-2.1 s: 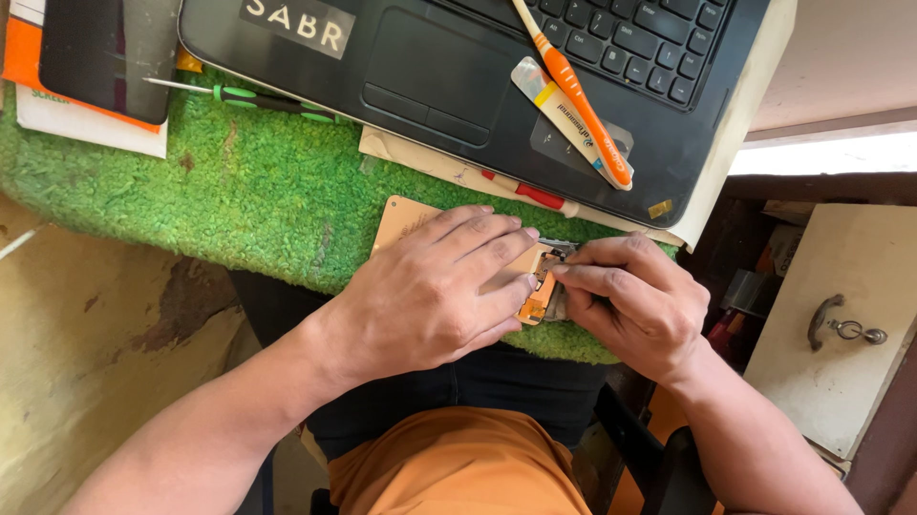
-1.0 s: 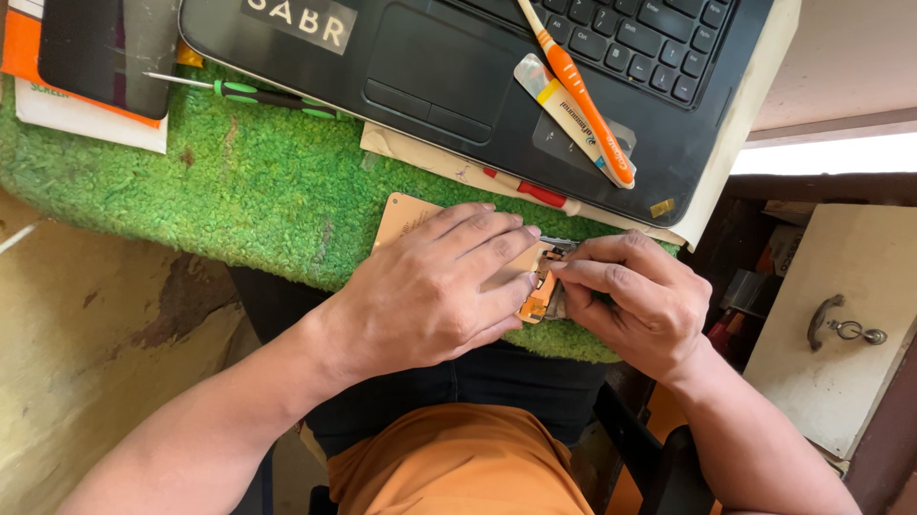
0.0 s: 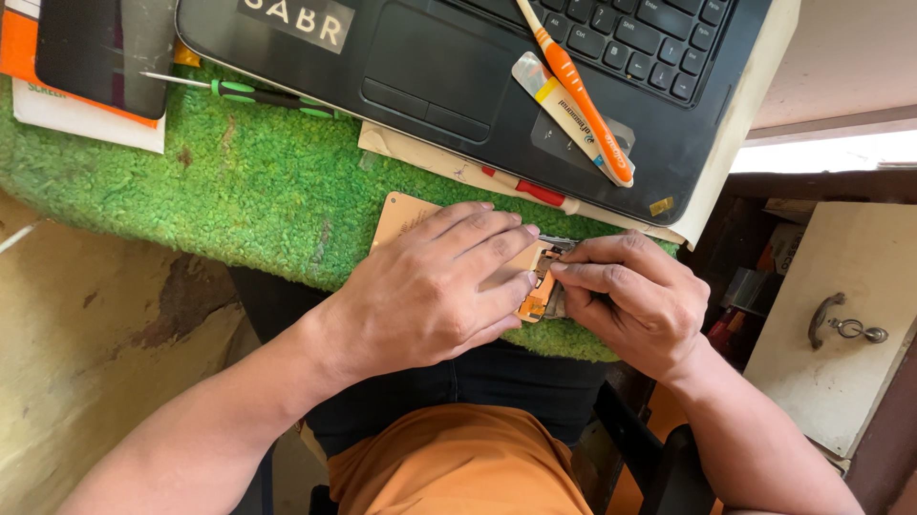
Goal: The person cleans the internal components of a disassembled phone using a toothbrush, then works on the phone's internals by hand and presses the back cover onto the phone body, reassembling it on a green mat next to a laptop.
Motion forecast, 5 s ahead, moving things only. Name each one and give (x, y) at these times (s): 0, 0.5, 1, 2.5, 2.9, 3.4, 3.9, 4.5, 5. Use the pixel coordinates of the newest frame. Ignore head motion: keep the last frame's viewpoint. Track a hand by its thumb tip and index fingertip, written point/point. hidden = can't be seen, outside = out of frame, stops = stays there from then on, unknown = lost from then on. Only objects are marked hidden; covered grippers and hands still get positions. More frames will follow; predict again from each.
small thin metal blade: (549, 265) (547, 266) (543, 266) (546, 265) (544, 268) (543, 266) (546, 266) (546, 264) (551, 246)
left hand: (517, 321)/(524, 277) (513, 320)/(523, 276) (512, 321)/(521, 277) (514, 319)/(522, 277) (515, 319)/(522, 277) (513, 320)/(523, 275) (515, 321)/(524, 276) (512, 318)/(520, 278) (509, 308)/(521, 258)
right hand: (563, 270)/(566, 266) (561, 271)/(562, 269) (556, 270)/(559, 267) (561, 271)/(562, 269) (563, 269)/(559, 267) (566, 272)/(561, 268) (565, 267)/(561, 266) (566, 268)/(561, 265) (566, 250)/(567, 246)

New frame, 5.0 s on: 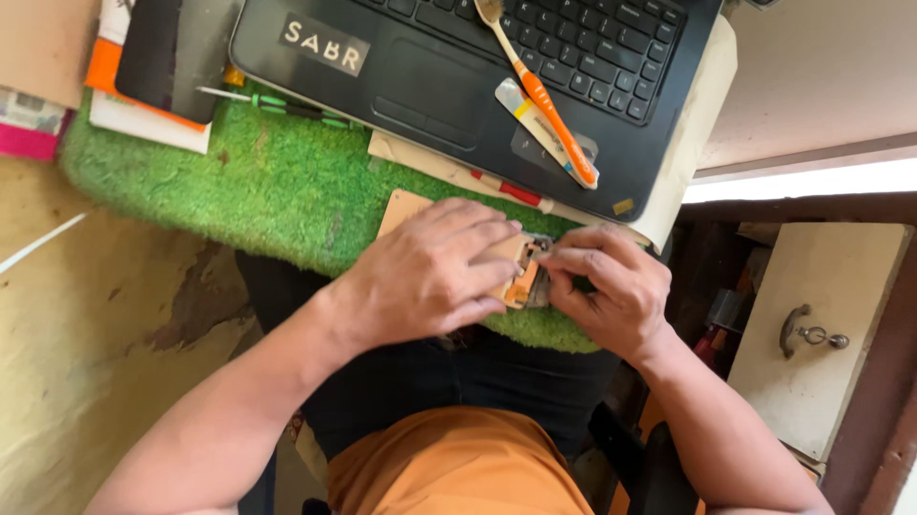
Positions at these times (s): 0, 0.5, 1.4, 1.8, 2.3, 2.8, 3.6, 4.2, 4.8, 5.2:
small thin metal blade: (537, 253) (531, 242) (519, 262) (525, 261) (522, 282) (528, 278) stops
left hand: (499, 309)/(510, 262) (498, 303)/(514, 240) (498, 297)/(513, 278) (486, 307)/(496, 291) (491, 320)/(498, 299) stops
right hand: (551, 258)/(551, 252) (546, 253)/(546, 242) (541, 274)/(540, 261) (542, 276)/(543, 260) (532, 295)/(537, 277) (543, 289)/(543, 274) (540, 289)/(541, 277) (544, 287)/(546, 277) stops

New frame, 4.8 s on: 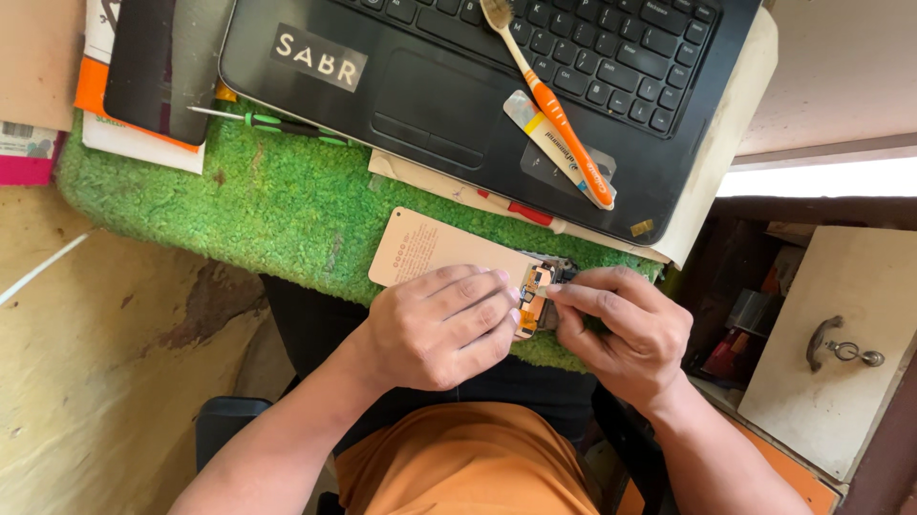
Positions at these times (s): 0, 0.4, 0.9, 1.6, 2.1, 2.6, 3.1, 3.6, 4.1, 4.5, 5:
right hand: (562, 296)/(561, 286) (562, 298)/(560, 286) (563, 301)/(561, 288) (554, 313)/(558, 308) (553, 313)/(552, 304) (551, 313)/(551, 303) (551, 315)/(549, 303) (570, 295)/(569, 287) (571, 297)/(571, 291) (562, 296)/(563, 284) (563, 298)/(557, 280)

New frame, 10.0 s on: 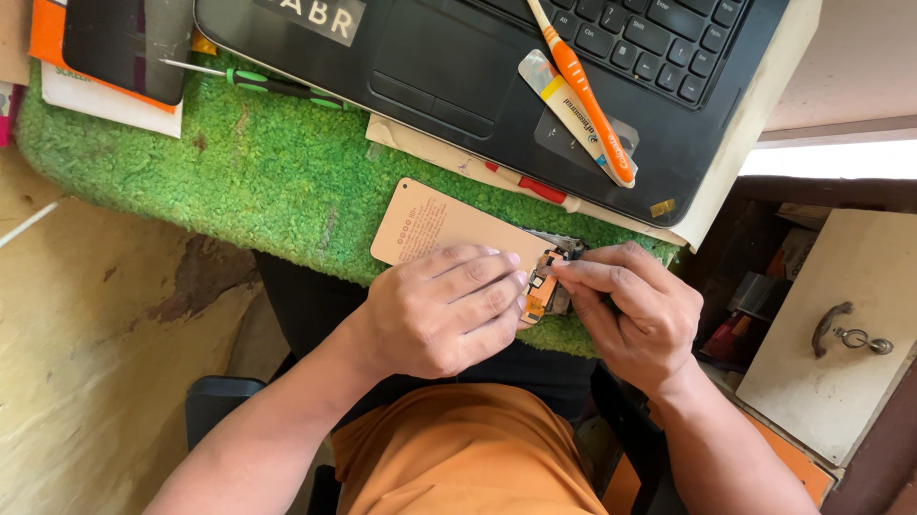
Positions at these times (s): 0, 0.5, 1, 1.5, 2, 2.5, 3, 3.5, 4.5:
right hand: (567, 274)/(565, 260) (568, 276)/(565, 263) (557, 278)/(565, 262) (560, 294)/(553, 279) (563, 291)/(562, 280) stops

